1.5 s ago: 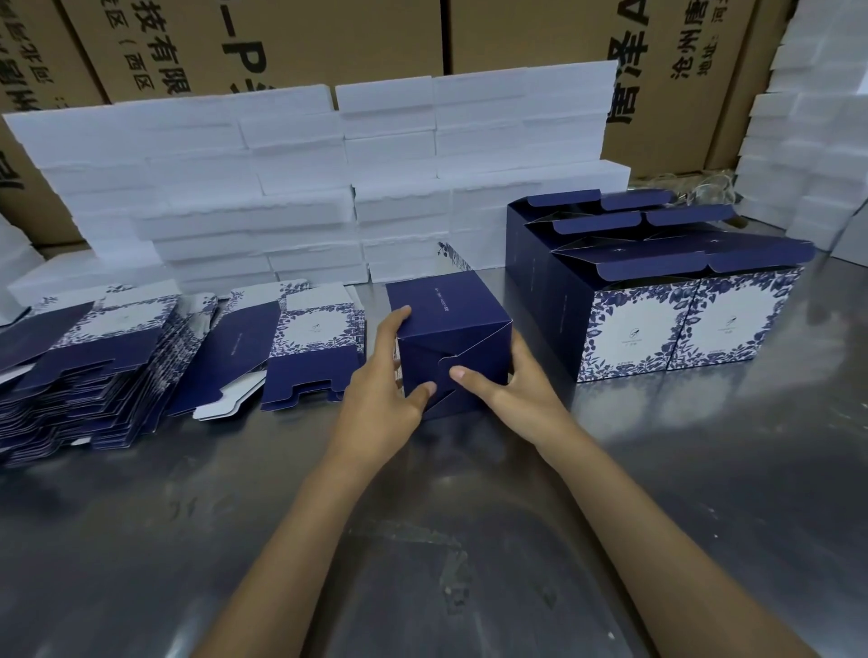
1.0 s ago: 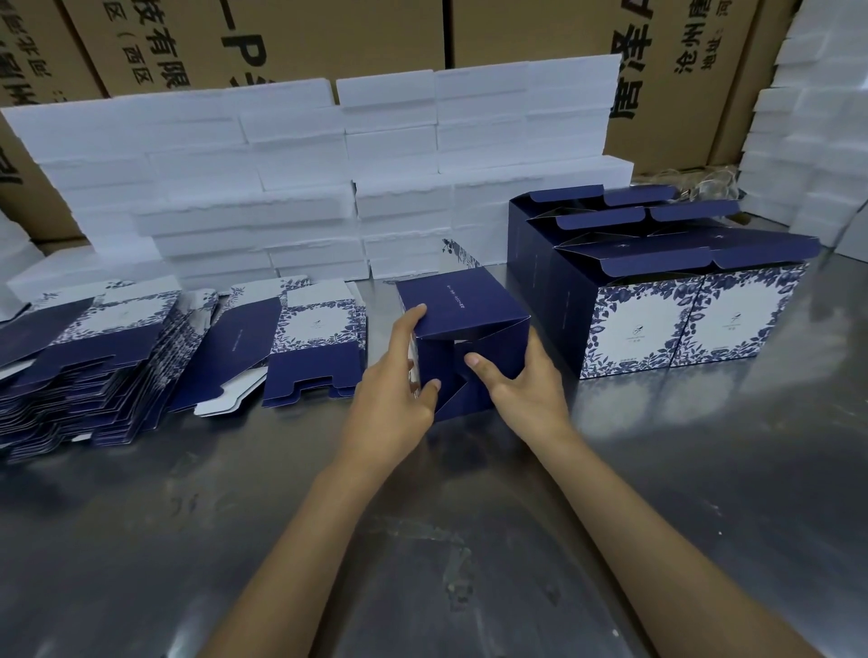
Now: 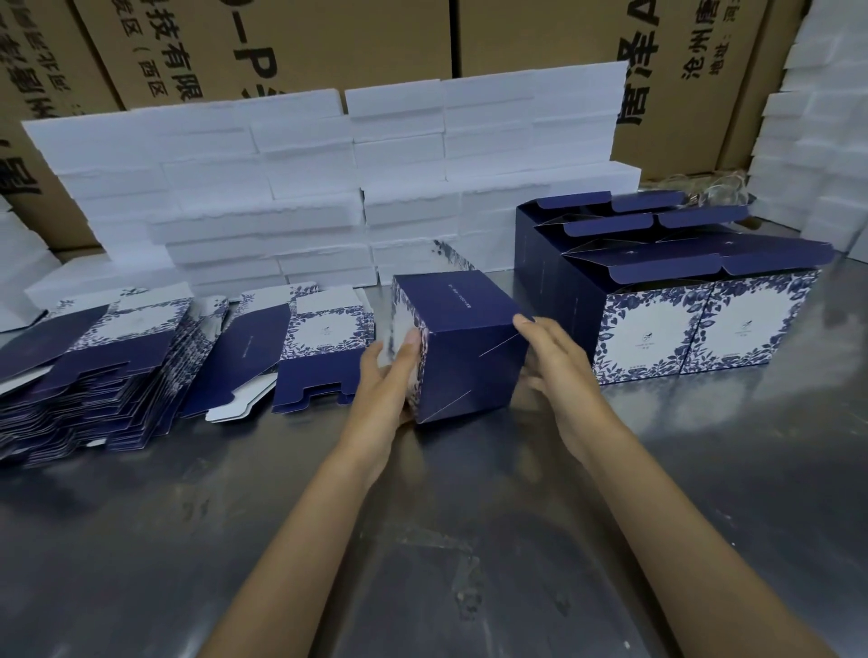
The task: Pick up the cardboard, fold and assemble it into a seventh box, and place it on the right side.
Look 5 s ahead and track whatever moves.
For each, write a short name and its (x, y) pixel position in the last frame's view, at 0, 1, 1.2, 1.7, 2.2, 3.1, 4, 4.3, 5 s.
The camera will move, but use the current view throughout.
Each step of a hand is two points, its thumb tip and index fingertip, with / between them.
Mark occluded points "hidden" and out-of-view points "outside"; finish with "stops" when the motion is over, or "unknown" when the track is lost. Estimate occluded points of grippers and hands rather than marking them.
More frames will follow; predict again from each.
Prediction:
navy floral cardboard box: (457, 342) (465, 371) (478, 373) (470, 368) (467, 373) (460, 376) (455, 386) (459, 388) (472, 400)
left hand: (427, 330)/(389, 327) (422, 322)/(402, 330) (431, 334)/(406, 374) (425, 317)/(388, 338) (414, 303)/(399, 322) (416, 301)/(411, 283) (406, 310)/(396, 300) (403, 307)/(402, 286) (434, 298)/(436, 312)
right hand: (514, 321)/(504, 330) (478, 340)/(502, 276) (489, 344)/(521, 265) (482, 342)/(501, 264) (478, 348)/(491, 277) (487, 314)/(533, 347) (481, 296)/(517, 318) (498, 298)/(485, 275) (447, 298)/(450, 314)

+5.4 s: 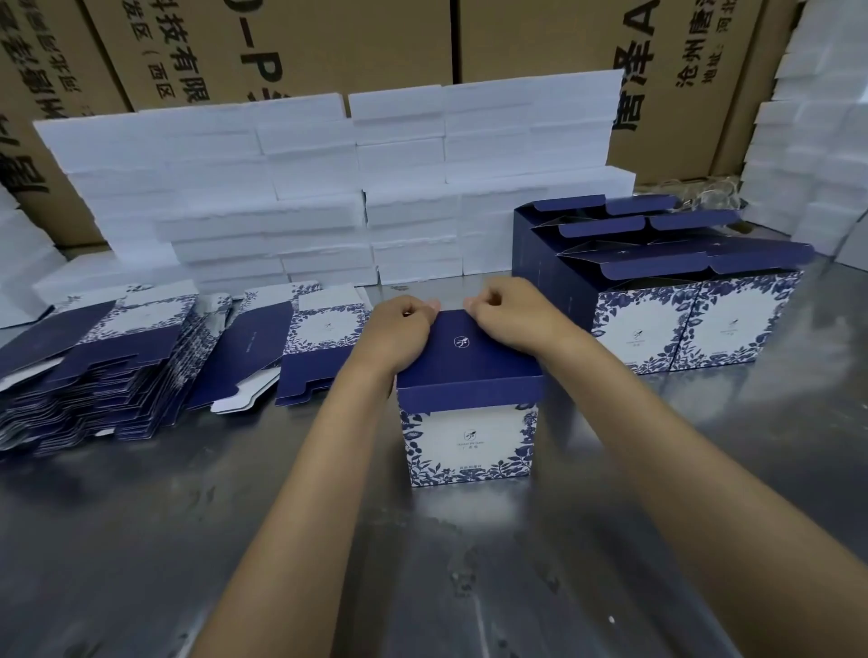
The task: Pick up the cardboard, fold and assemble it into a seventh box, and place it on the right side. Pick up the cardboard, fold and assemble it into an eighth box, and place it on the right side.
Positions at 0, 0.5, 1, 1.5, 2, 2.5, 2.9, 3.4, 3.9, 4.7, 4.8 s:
navy floral cardboard box: (468, 397) (473, 408) (477, 452) (476, 428) (489, 395) (496, 330) (493, 268) (493, 243) (486, 240) stops
left hand: (435, 296)/(439, 315) (407, 300)/(417, 300) (456, 350)/(458, 352) (456, 368)/(457, 360) (424, 356)/(431, 338) (446, 307)/(452, 290) (455, 265)/(461, 252) (464, 245)/(469, 233) (405, 314)/(407, 289) (303, 358)/(299, 329) (301, 351)/(301, 321)
right hand: (466, 300)/(473, 319) (501, 299)/(508, 317) (473, 368)/(475, 370) (469, 369)/(469, 359) (511, 352)/(504, 334) (502, 356)/(499, 283) (497, 303)/(499, 237) (502, 274)/(505, 222) (410, 346)/(406, 333) (366, 353)/(357, 350) (365, 353)/(361, 334)

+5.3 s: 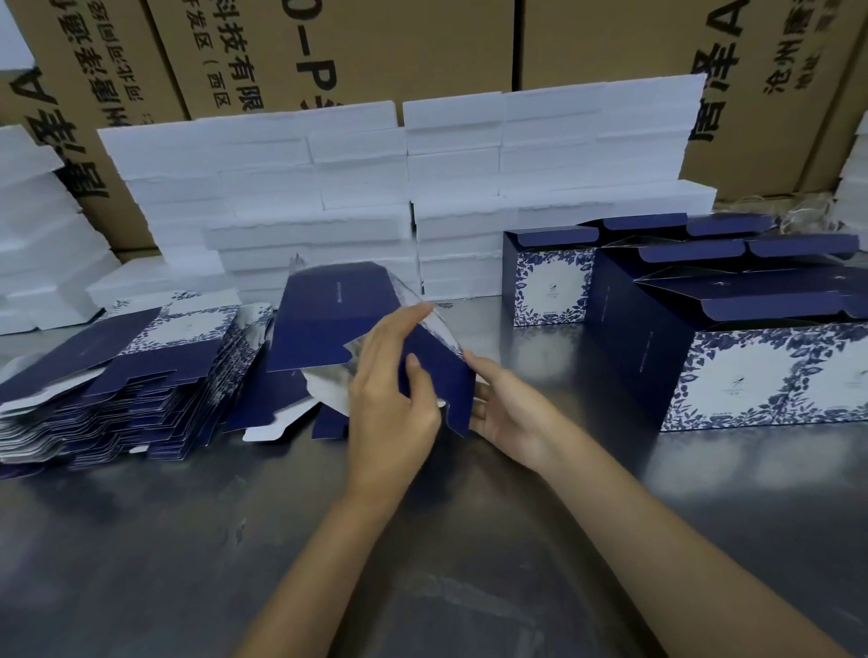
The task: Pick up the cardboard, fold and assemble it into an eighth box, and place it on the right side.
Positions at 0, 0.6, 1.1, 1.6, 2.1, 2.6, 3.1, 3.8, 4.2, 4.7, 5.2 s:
navy floral cardboard box: (380, 339) (481, 347) (475, 343) (506, 363) (507, 376) (495, 423) (496, 380) (505, 375) (504, 371) (508, 370) (501, 369)
left hand: (408, 362)/(428, 302) (366, 339)/(355, 314) (366, 327)/(420, 349) (499, 360)/(407, 329) (439, 360)/(438, 350) (410, 360)/(419, 355) (418, 345)/(424, 353) (495, 408)/(462, 314) (516, 413)/(494, 339) (510, 375)/(495, 344) (488, 395)/(483, 349)
right hand: (461, 355)/(445, 364) (579, 370)/(566, 354) (579, 370)/(562, 337) (766, 472)/(669, 468) (576, 386)/(560, 374) (573, 375)/(551, 389) (588, 356)/(561, 366) (590, 380)/(542, 331) (545, 422)/(530, 344) (514, 383)/(547, 351) (532, 438)/(568, 440)

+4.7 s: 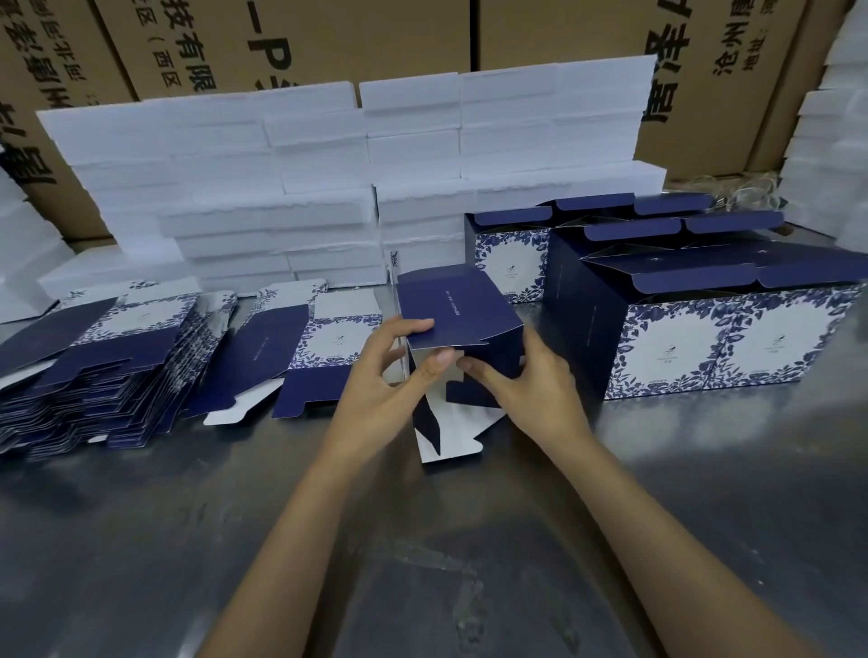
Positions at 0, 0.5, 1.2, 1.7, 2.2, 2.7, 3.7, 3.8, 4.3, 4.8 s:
navy floral cardboard box: (458, 347) (454, 347) (449, 349) (449, 347) (454, 348) (454, 350) (455, 352) (455, 351) (411, 321) (455, 335)
left hand: (446, 349)/(437, 321) (433, 370)/(426, 327) (420, 368)/(419, 330) (420, 365)/(420, 327) (439, 366)/(426, 323) (427, 352)/(422, 326) (434, 350)/(434, 326) (431, 349)/(433, 325) (348, 359)/(349, 315) (469, 395)/(470, 415)
right hand: (460, 359)/(493, 328) (481, 410)/(514, 410) (476, 402)/(512, 416) (478, 365)/(527, 384) (461, 348)/(474, 309) (461, 356)/(466, 325) (468, 349)/(463, 328) (469, 348)/(465, 328) (531, 331)/(538, 299) (462, 346)/(483, 287)

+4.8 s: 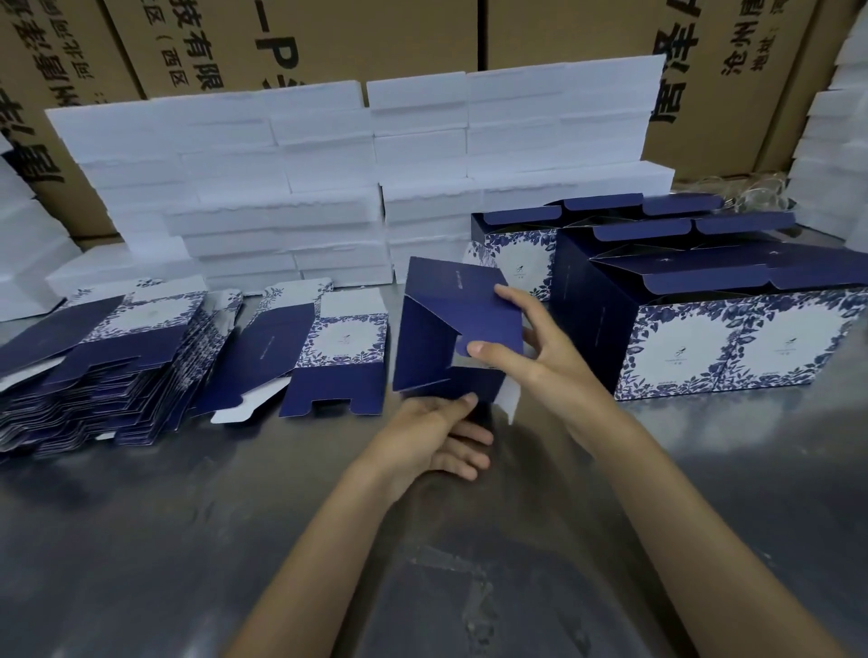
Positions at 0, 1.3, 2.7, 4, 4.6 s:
left hand: (475, 395)/(475, 415) (447, 352)/(447, 337) (504, 417)/(469, 311) (457, 389)/(435, 315) (468, 389)/(440, 315)
right hand: (469, 345)/(489, 287) (462, 352)/(464, 337) (501, 338)/(493, 315) (478, 359)/(493, 332) (486, 350)/(502, 336)

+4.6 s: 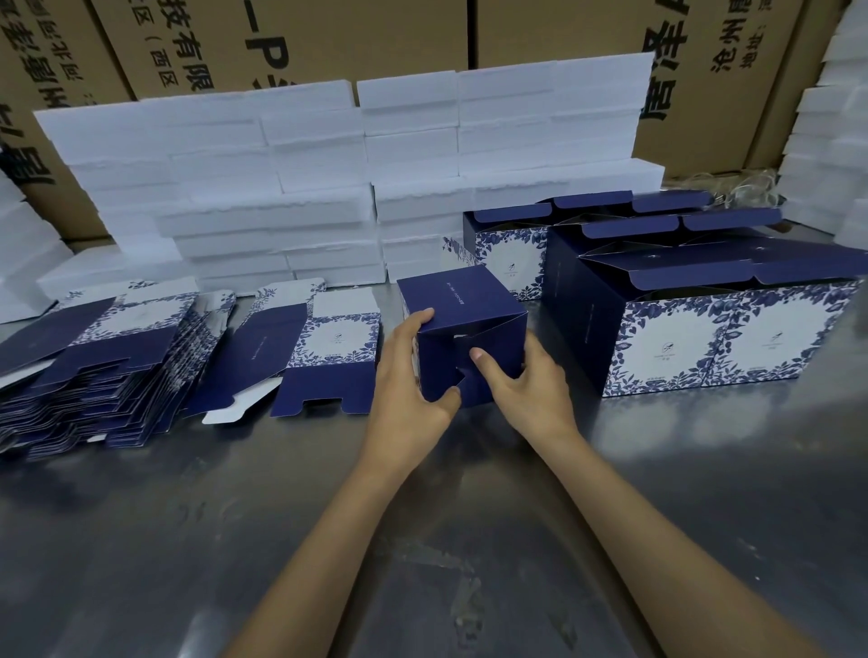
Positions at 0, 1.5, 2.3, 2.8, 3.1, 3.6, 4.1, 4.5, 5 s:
navy floral cardboard box: (462, 335) (454, 338) (459, 352) (476, 377) (468, 372) (468, 370) (468, 368) (461, 377) (473, 387)
left hand: (459, 386)/(431, 313) (445, 338)/(374, 302) (389, 305)/(401, 317) (424, 335)/(403, 367) (421, 324)/(388, 353) (412, 308)/(393, 331) (416, 292)/(406, 305) (411, 307)/(416, 290) (422, 314)/(432, 297)
right hand: (478, 347)/(494, 333) (527, 312)/(517, 318) (479, 333)/(504, 267) (491, 355)/(504, 271) (490, 355)/(498, 272) (488, 345)/(505, 274) (489, 340)/(499, 278) (502, 323)/(486, 291) (516, 347)/(529, 343)

